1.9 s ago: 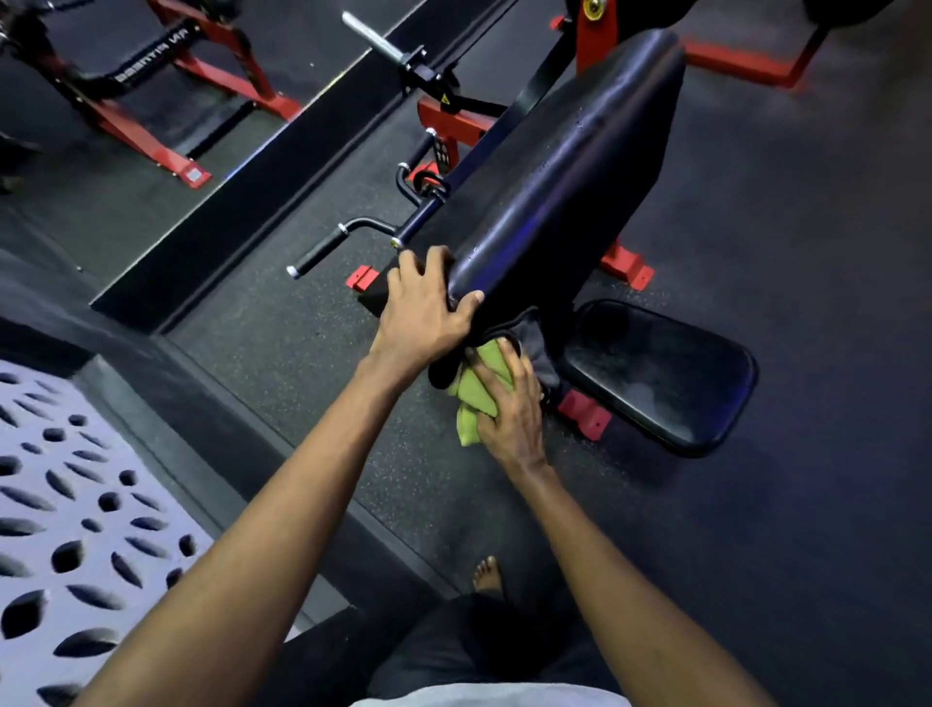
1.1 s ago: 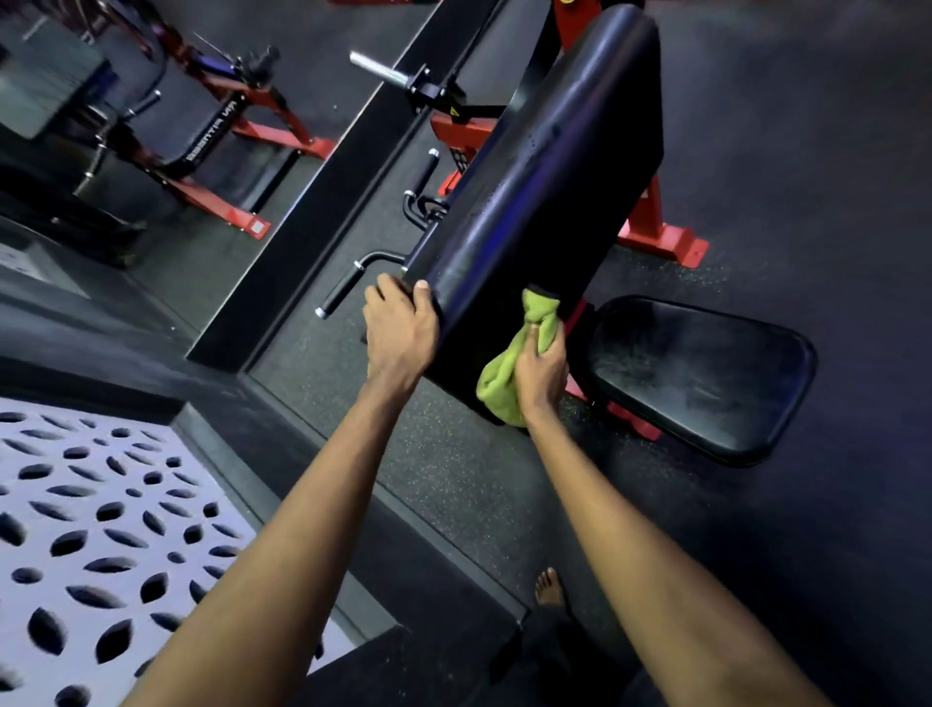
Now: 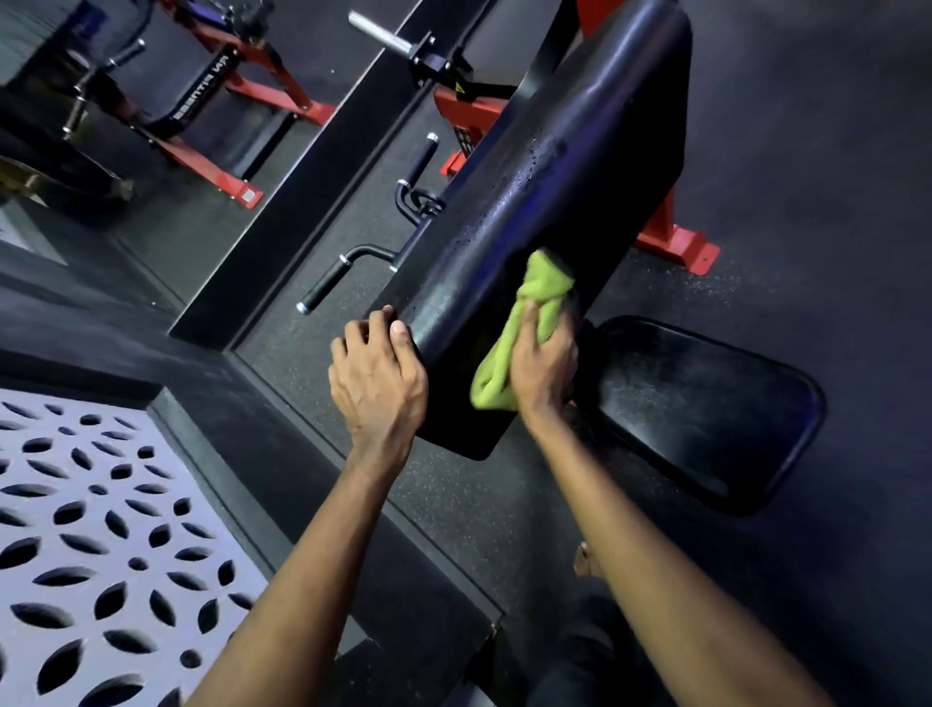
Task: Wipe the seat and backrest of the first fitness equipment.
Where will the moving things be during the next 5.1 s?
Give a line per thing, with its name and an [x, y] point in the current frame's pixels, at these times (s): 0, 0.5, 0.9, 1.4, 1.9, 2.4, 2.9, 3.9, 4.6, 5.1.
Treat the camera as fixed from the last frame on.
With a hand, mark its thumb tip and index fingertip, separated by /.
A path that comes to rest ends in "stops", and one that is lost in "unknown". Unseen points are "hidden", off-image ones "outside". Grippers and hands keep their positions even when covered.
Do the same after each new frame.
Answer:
green and grey cleaning cloth: [524, 324] [527, 276] [520, 236] [563, 250] [591, 270] [618, 221] [614, 197] [584, 161] [583, 152] [632, 157]
left hand: [391, 327]/[390, 318] [391, 329]/[387, 320] [394, 328]/[388, 318] [456, 262]/[448, 249] [500, 226]/[485, 205] [513, 190]/[489, 182] [508, 191]/[484, 180] [490, 187]/[479, 177] [492, 189]/[477, 179] [495, 181]/[487, 188]
right hand: [531, 290]/[546, 284] [511, 268]/[540, 228] [489, 228]/[508, 179] [564, 246]/[603, 231] [601, 251]/[613, 256] [626, 205]/[643, 212] [621, 185]/[644, 177] [574, 167]/[586, 106] [571, 166]/[588, 108] [626, 142]/[649, 143]

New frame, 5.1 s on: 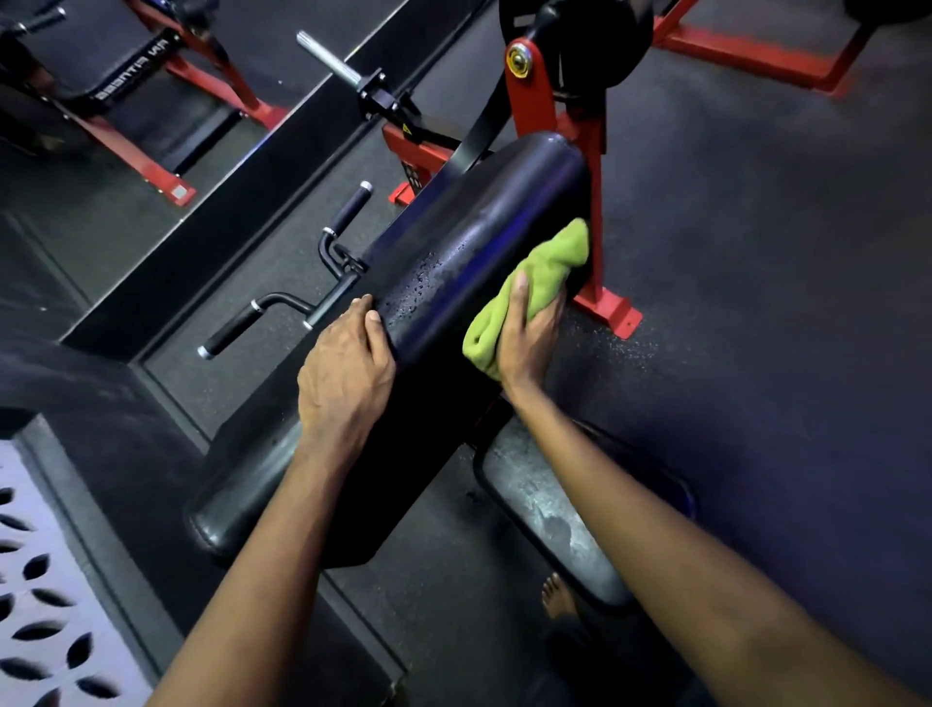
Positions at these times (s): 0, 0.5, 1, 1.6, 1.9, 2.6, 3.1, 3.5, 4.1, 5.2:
green and grey cleaning cloth: [527, 284] [560, 288] [558, 199] [559, 186] [574, 249] [593, 237] [582, 236] [578, 171] [548, 173] [508, 217]
left hand: [373, 312]/[373, 307] [455, 225]/[447, 241] [456, 226]/[445, 229] [452, 229]/[442, 239] [510, 173]/[496, 185] [508, 169]/[487, 167] [501, 175]/[486, 169] [503, 174]/[482, 171] [435, 240]/[418, 239] [267, 413]/[253, 412]
right hand: [517, 276]/[548, 268] [573, 264]/[572, 266] [545, 211]/[557, 158] [551, 194]/[566, 144] [578, 233]/[588, 234] [603, 215]/[583, 227] [589, 208]/[570, 230] [588, 142]/[564, 170] [538, 146]/[524, 136] [475, 213]/[482, 190]

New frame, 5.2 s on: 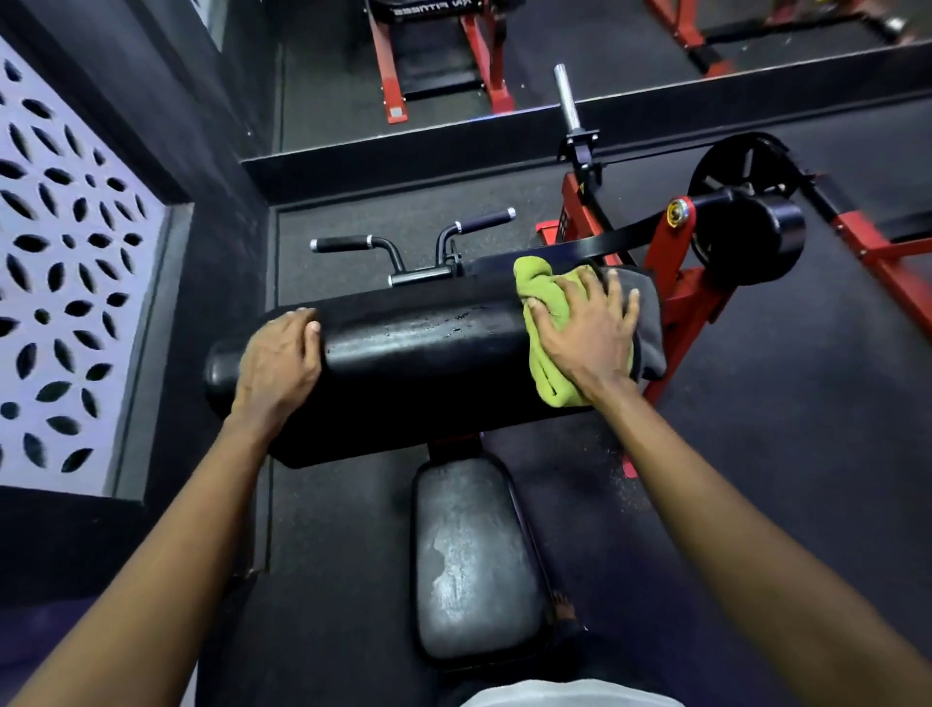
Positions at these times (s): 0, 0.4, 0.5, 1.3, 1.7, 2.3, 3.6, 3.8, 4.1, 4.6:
green and grey cleaning cloth: [556, 324] [482, 346] [511, 332] [411, 357] [329, 375] [300, 385] [484, 330] [503, 322] [526, 316] [572, 310]
left hand: [304, 328]/[299, 320] [259, 341]/[258, 331] [234, 346]/[229, 335] [211, 352]/[226, 335] [201, 378]/[232, 367] [183, 403]/[229, 382] [291, 335]/[253, 336] [289, 335]/[255, 338] [291, 334]/[256, 339] [430, 287]/[420, 291]
right hand: [532, 305]/[556, 291] [449, 324]/[471, 298] [479, 312]/[506, 291] [366, 341]/[398, 317] [296, 383]/[300, 332] [277, 399]/[243, 351] [421, 311]/[423, 302] [459, 304]/[448, 292] [465, 299]/[460, 294] [516, 295]/[509, 285]

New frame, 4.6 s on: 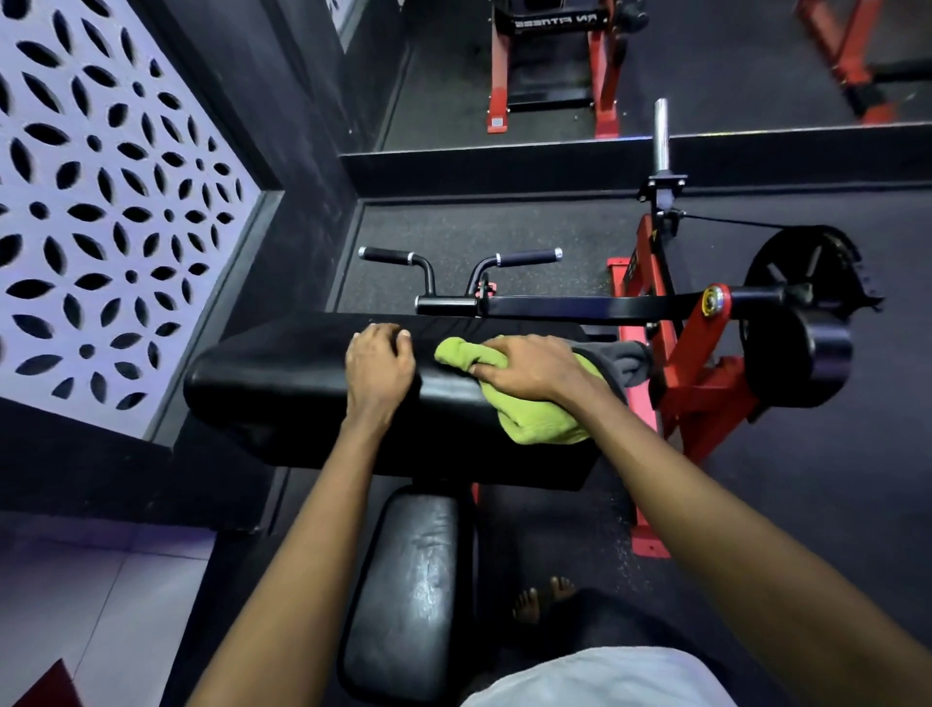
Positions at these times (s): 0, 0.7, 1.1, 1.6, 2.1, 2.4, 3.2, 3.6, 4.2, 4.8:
green and grey cleaning cloth: [533, 394] [581, 383] [588, 387] [590, 407] [596, 393] [588, 363] [582, 352] [573, 337] [543, 335] [537, 327]
left hand: [399, 337]/[395, 336] [490, 338]/[484, 343] [498, 343]/[491, 350] [504, 345]/[494, 352] [504, 343]/[497, 348] [501, 342]/[497, 347] [490, 337]/[490, 339] [390, 351]/[376, 353] [387, 356]/[385, 348] [388, 357]/[386, 349]
right hand: [472, 367]/[478, 351] [563, 332]/[562, 344] [580, 343]/[575, 336] [594, 370]/[582, 363] [592, 350]/[578, 341] [585, 325]/[574, 330] [540, 320]/[540, 329] [498, 336]/[498, 346] [490, 334]/[487, 326] [489, 326]/[490, 326]

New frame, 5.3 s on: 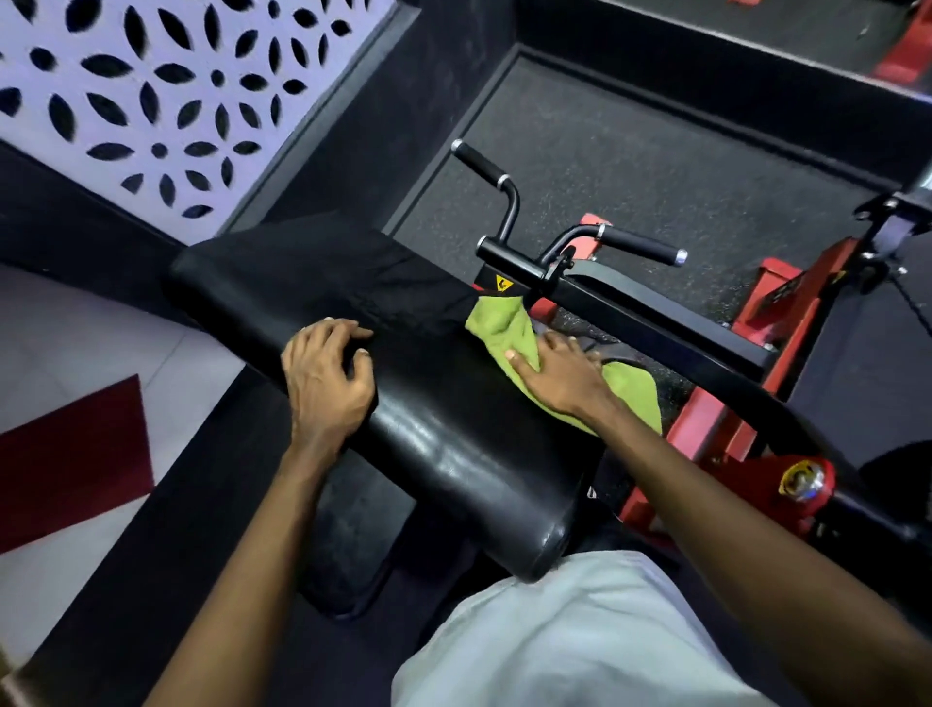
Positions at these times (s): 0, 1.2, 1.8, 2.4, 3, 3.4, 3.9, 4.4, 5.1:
green and grey cleaning cloth: [553, 367] [536, 346] [536, 342] [481, 329] [523, 341] [548, 345] [547, 329] [491, 304] [420, 291]
left hand: [360, 354]/[366, 336] [290, 319]/[281, 294] [289, 320]/[280, 294] [290, 320]/[282, 294] [336, 321]/[327, 301] [338, 321]/[334, 304] [333, 317]/[330, 298] [300, 319]/[281, 294] [296, 318]/[270, 291]
right hand: [512, 354]/[534, 334] [488, 346]/[502, 319] [497, 360]/[520, 333] [482, 324]/[482, 304] [520, 354]/[530, 321] [542, 355]/[553, 327] [542, 325]/[573, 308] [475, 308]/[497, 282] [418, 299]/[427, 270]

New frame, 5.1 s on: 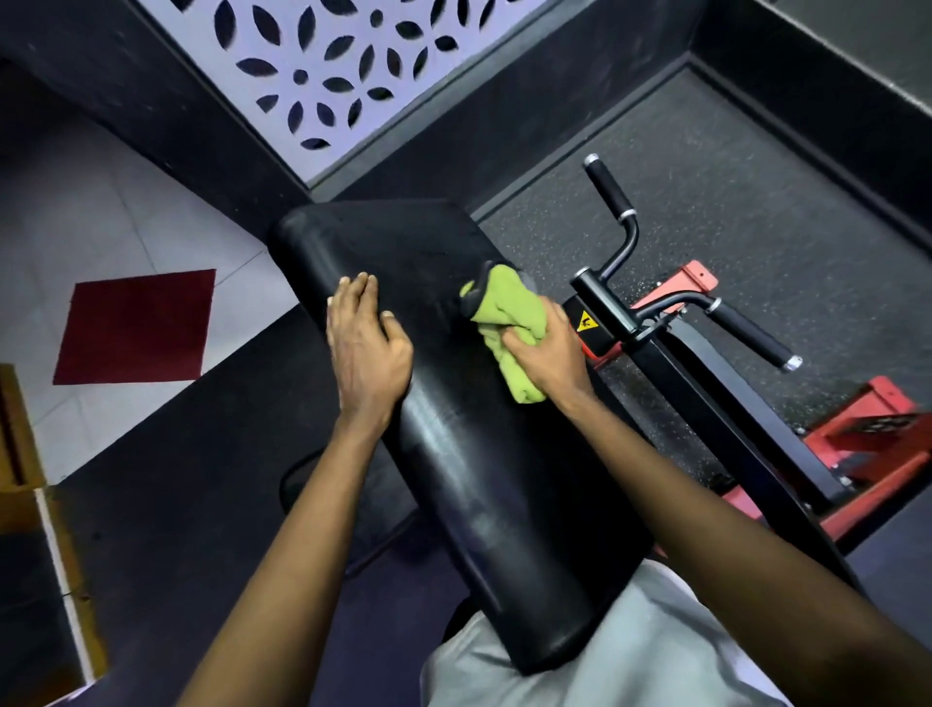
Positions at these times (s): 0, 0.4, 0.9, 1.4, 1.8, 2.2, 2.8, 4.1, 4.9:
green and grey cleaning cloth: [510, 321] [448, 290] [440, 290] [551, 332] [595, 358] [534, 295] [489, 268] [402, 240] [423, 226]
left hand: [383, 314]/[367, 278] [375, 318]/[361, 277] [375, 319]/[361, 277] [430, 313]/[410, 282] [479, 311]/[463, 291] [470, 310]/[464, 289] [375, 261]/[367, 234] [315, 269]/[292, 233] [349, 249]/[308, 216]
right hand: [506, 331]/[523, 300] [435, 306]/[456, 276] [425, 303]/[446, 261] [534, 328]/[562, 303] [582, 357]/[605, 344] [527, 294]/[557, 277] [481, 272]/[506, 247] [388, 262]/[381, 217] [407, 221]/[410, 191]

